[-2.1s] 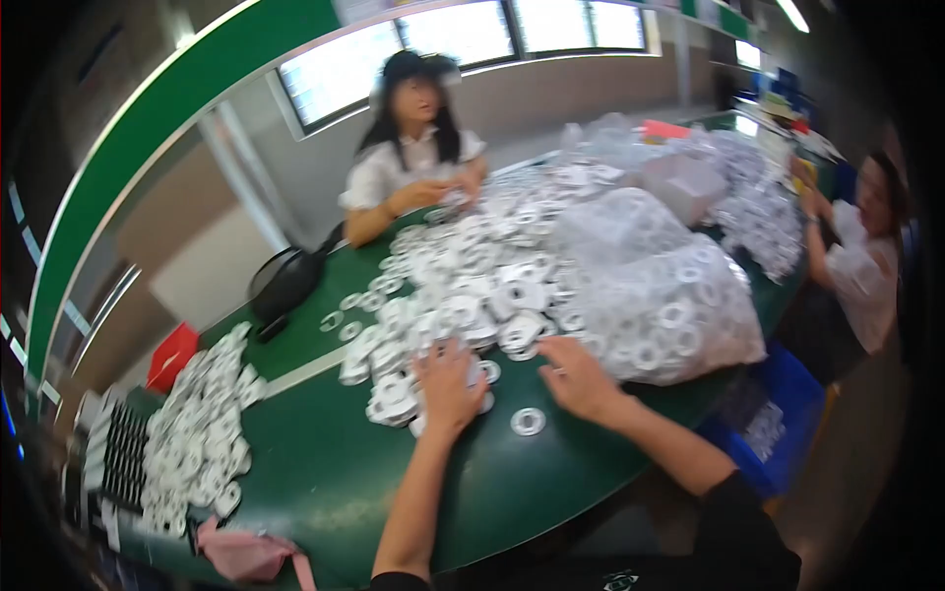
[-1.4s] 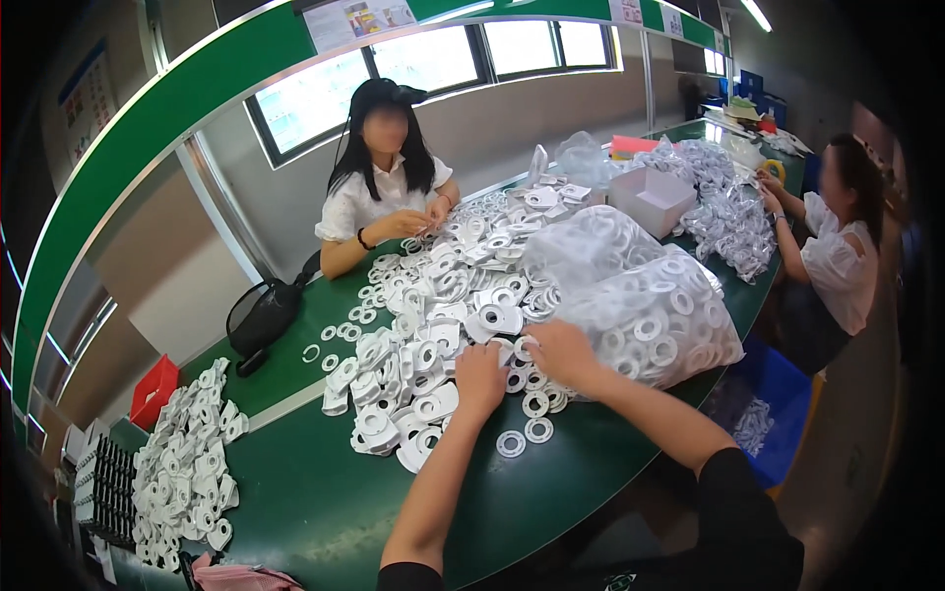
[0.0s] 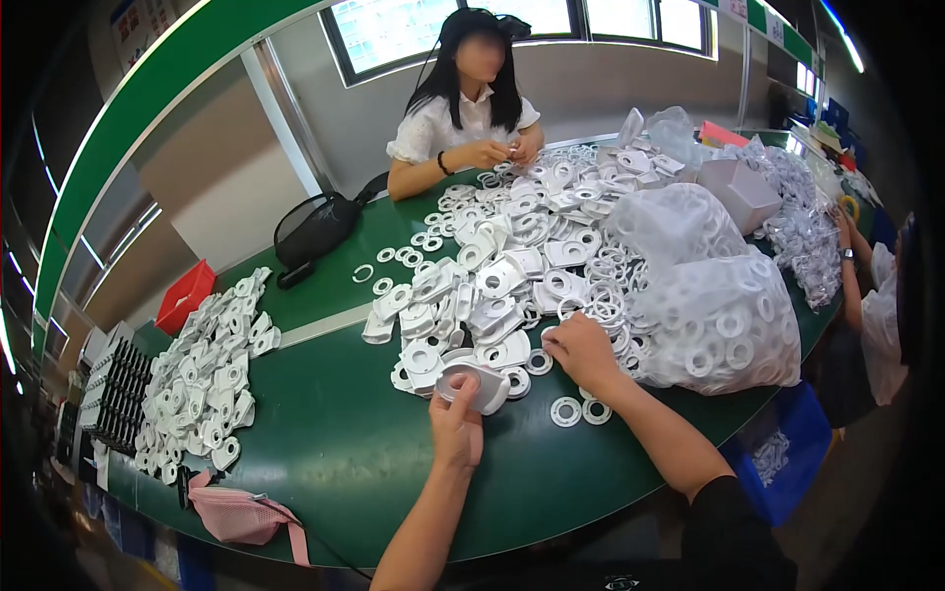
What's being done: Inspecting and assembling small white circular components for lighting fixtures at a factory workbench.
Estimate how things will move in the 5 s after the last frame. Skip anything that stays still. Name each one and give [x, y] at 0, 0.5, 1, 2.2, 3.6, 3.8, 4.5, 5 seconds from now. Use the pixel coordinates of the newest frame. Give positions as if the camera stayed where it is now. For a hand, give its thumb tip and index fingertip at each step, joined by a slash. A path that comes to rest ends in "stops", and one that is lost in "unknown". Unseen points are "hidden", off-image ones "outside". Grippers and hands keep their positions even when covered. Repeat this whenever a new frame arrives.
white plastic housing plate: [472, 387] [508, 412] [517, 405] [499, 395] [499, 392] [510, 381] [527, 405] [517, 387]
flat white plastic washer: [537, 362] [500, 393] [510, 392] [496, 382] [493, 381] [504, 373] [521, 402] [517, 379]
thin white plastic ring: hidden hidden [583, 318] [498, 380] [494, 379] [504, 372] [521, 402] [517, 379]
left hand: [471, 383]/[468, 378] [491, 388]/[511, 379] [514, 395]/[521, 383] [501, 394]/[498, 369] [484, 394]/[482, 389] [500, 397]/[498, 380] [506, 394]/[505, 409] [521, 405]/[503, 384]
right hand: [546, 348]/[549, 339] [520, 396]/[517, 386] [570, 319]/[574, 312] [528, 399]/[514, 386] [510, 357]/[503, 367] [511, 368]/[503, 368] [517, 387]/[517, 388] [510, 383]/[525, 376]

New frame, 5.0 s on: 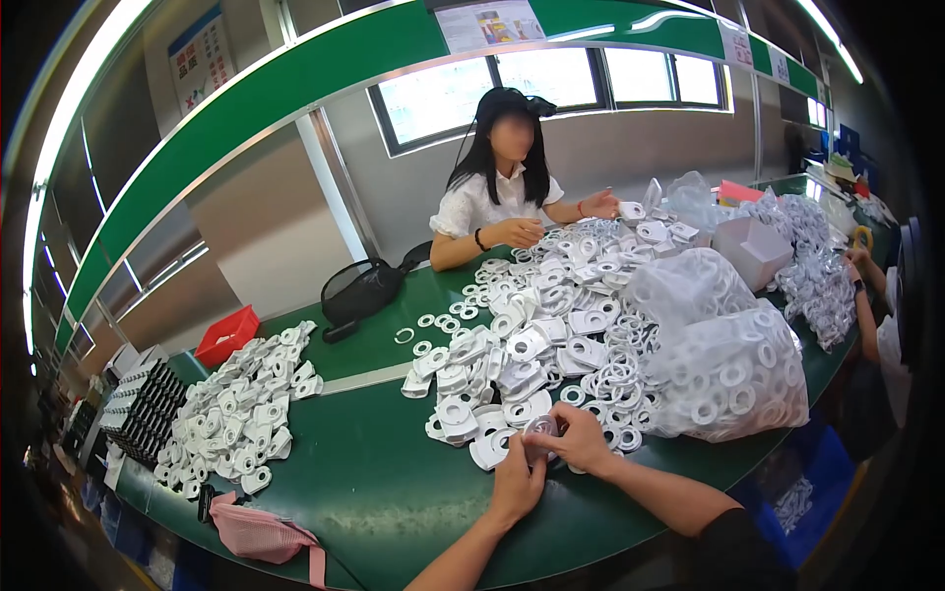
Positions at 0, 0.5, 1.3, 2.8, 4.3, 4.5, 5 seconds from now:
white plastic housing plate: [492, 449] [492, 449] [492, 449] [497, 440] [516, 446] [518, 444] [495, 442]
flat white plastic washer: hidden hidden [537, 434] [542, 423] [512, 441] [512, 440] [490, 439]
thin white plastic ring: hidden hidden hidden hidden hidden [587, 393] [533, 452]
left hand: [543, 455]/[528, 436] [539, 449]/[530, 444] [399, 408]/[391, 395] [487, 435]/[500, 427] [515, 442]/[522, 436] [519, 440]/[523, 433] [518, 446]/[503, 436]
right hand: [534, 434]/[548, 430] [547, 422]/[544, 422] [557, 421]/[554, 414] [546, 440]/[547, 425] [588, 409]/[588, 403] [576, 398]/[576, 392] [534, 450]/[528, 429]

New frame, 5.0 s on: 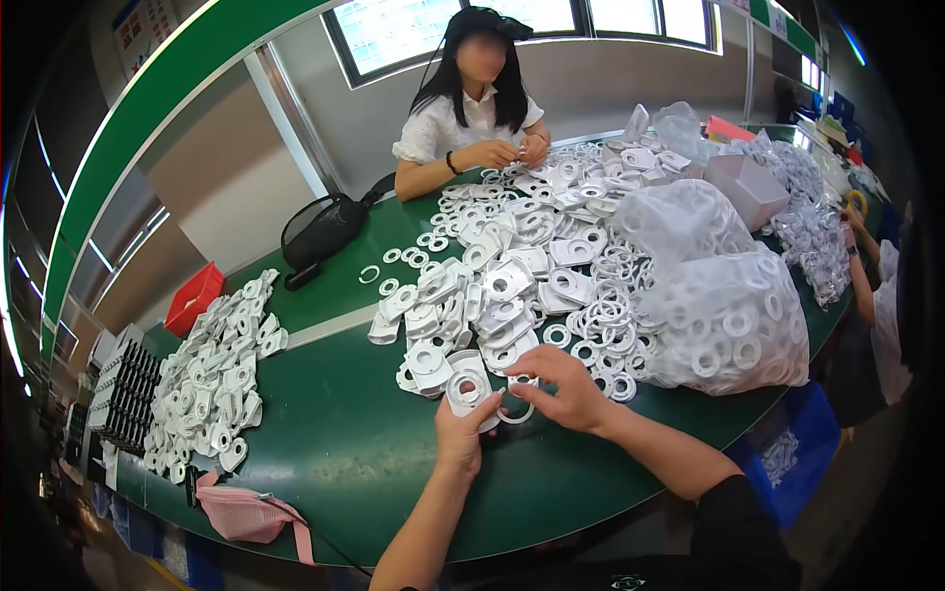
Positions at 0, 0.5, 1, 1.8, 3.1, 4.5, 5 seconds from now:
white plastic housing plate: [471, 397] [508, 399] [528, 408] [524, 413] [516, 404] [523, 385] [424, 395]
flat white plastic washer: [467, 389] [504, 387] [527, 395] [527, 403] [513, 403] [522, 374] hidden
thin white plastic ring: [515, 405] [537, 380] [529, 389] [524, 385] [514, 401] [522, 374] hidden
left hand: [498, 396]/[481, 384] [508, 408]/[506, 379] [528, 419]/[529, 387] [515, 403]/[516, 400] [495, 397]/[501, 405] [522, 399]/[508, 402] [412, 389]/[415, 397]
right hand: [516, 403]/[508, 379] [532, 370]/[531, 366] [524, 383]/[524, 375] [527, 388]/[522, 387] [513, 390]/[510, 386] [514, 377]/[530, 378] [527, 366]/[520, 362]

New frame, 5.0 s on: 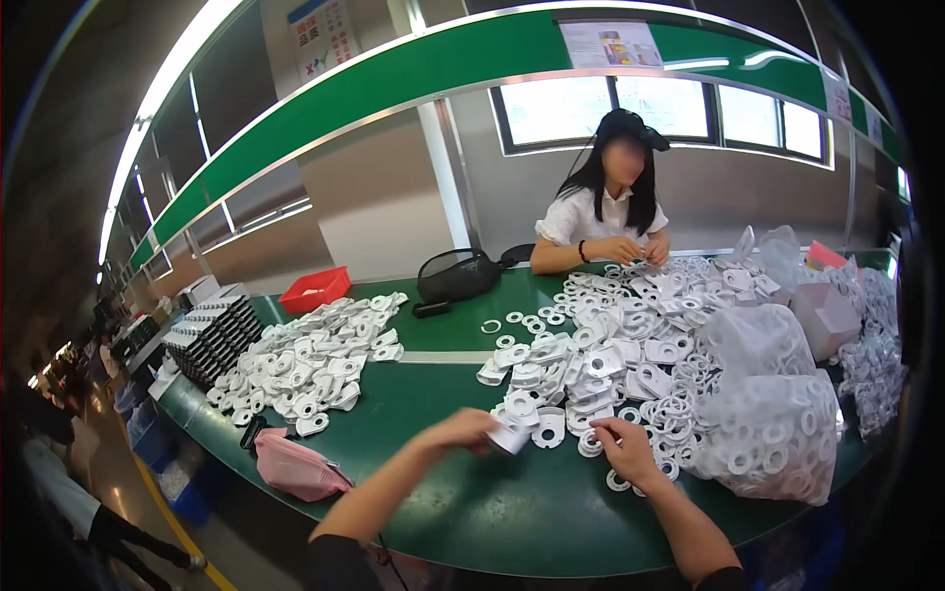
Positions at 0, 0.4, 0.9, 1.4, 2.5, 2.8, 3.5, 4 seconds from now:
white plastic housing plate: hidden hidden hidden hidden [563, 458] [568, 457] [567, 445] [581, 453]
left hand: [501, 424]/[500, 433] [359, 347]/[361, 357] [598, 397]/[595, 385] [569, 380]/[567, 377] [563, 446]/[574, 441] [568, 450]/[576, 440] [580, 454]/[574, 432] [584, 467]/[586, 438]
right hand: [600, 432]/[595, 428] [603, 427]/[601, 420] [664, 399]/[668, 383] [626, 427]/[629, 426] [666, 389]/[672, 390] [692, 380]/[694, 369] [599, 433]/[594, 433] [598, 440]/[597, 442]

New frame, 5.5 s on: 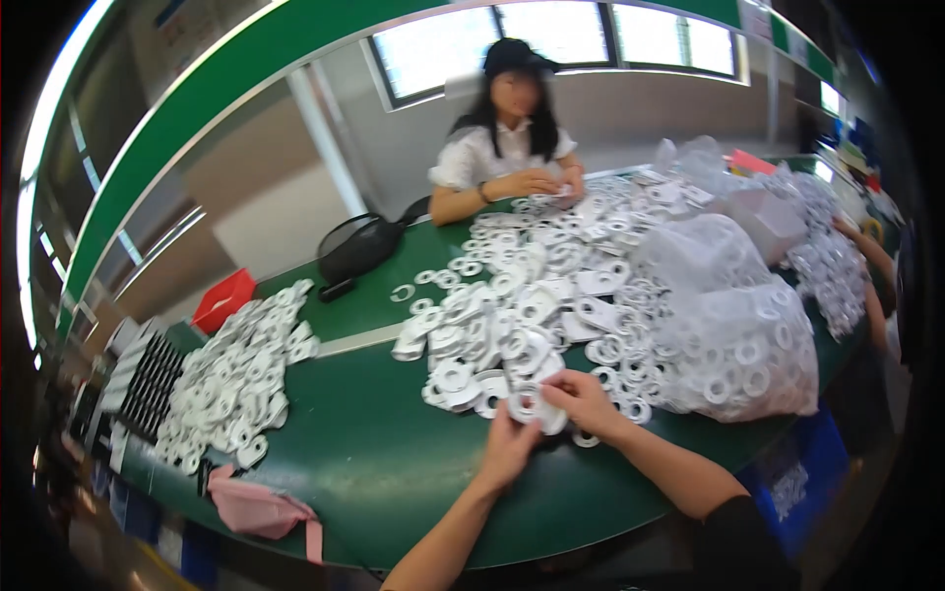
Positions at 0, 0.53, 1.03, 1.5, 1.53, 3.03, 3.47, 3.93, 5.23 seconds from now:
white plastic housing plate: [537, 409] [557, 419] [567, 430] [540, 408] [541, 406] hidden hidden hidden hidden
white plastic housing plate: [453, 381] [453, 381] [453, 381] [453, 381] [453, 381] [453, 381] [473, 390] [496, 399] [541, 413]
flat white plastic washer: [526, 405] [551, 421] [558, 430] [535, 399] [536, 397] hidden hidden hidden hidden
thin white plastic ring: [526, 403] [551, 421] [558, 430] [535, 399] [536, 397] hidden hidden hidden hidden
flat white plastic washer: hidden hidden hidden hidden hidden [544, 402] [545, 403] [541, 378] [538, 400]
left hand: [530, 412]/[529, 403] [541, 412]/[556, 419] [544, 418]/[543, 433] [540, 405]/[529, 395] [546, 409]/[529, 393] outside/[198, 505] [486, 372]/[453, 351] [478, 397]/[490, 370] [540, 418]/[541, 398]
right hand: [546, 385]/[540, 386] [554, 406]/[553, 405] [556, 414]/[564, 416] [553, 387]/[552, 391] [554, 385]/[553, 389] [544, 417]/[553, 401] [546, 401]/[556, 388] [549, 397]/[548, 381] [562, 372]/[558, 369]

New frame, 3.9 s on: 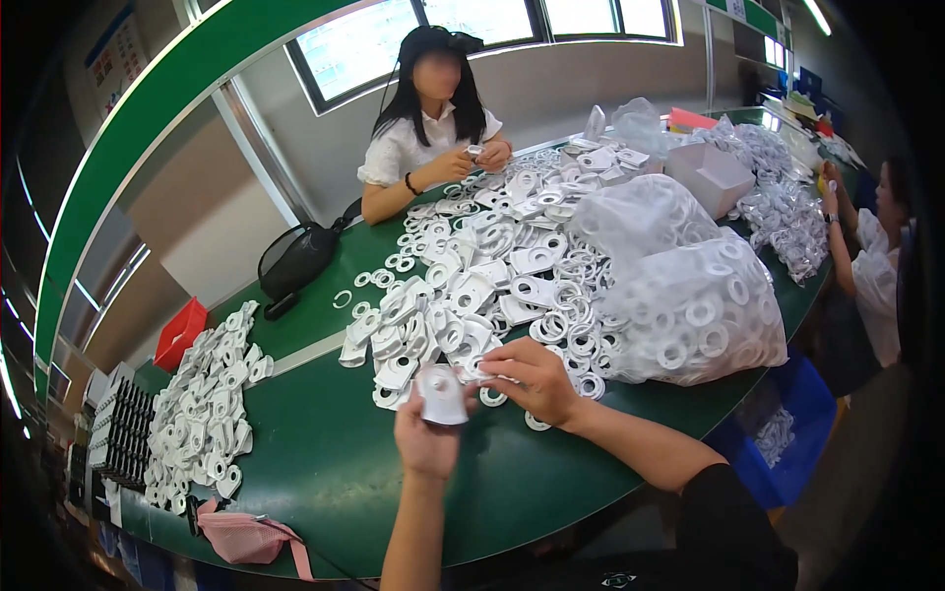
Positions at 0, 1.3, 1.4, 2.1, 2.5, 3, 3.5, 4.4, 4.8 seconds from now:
white plastic housing plate: [442, 394] [492, 401] [497, 401] [493, 406] [506, 402] [509, 401] [505, 399] [518, 393] [518, 406]
flat white plastic washer: [481, 368] [487, 389] [493, 390] [488, 396] [501, 392] [504, 392] [504, 391] [514, 386] hidden
thin white plastic ring: hidden [501, 375] [493, 386] [488, 393] [501, 392] [504, 392] [504, 391] [514, 386] hidden
left hand: [422, 396]/[432, 366] [491, 407]/[490, 386] [499, 413]/[492, 386] [495, 404]/[495, 386] [504, 398]/[506, 381] [510, 401]/[506, 377] [506, 407]/[499, 375] [521, 394]/[505, 375] [499, 386]/[502, 393]
right hand: [493, 386]/[489, 371] [505, 358]/[501, 355] [496, 372]/[492, 368] [495, 379]/[496, 373] [503, 374]/[506, 373] [502, 368]/[502, 367] [504, 370]/[506, 375] [515, 365]/[522, 370] [511, 371]/[519, 378]

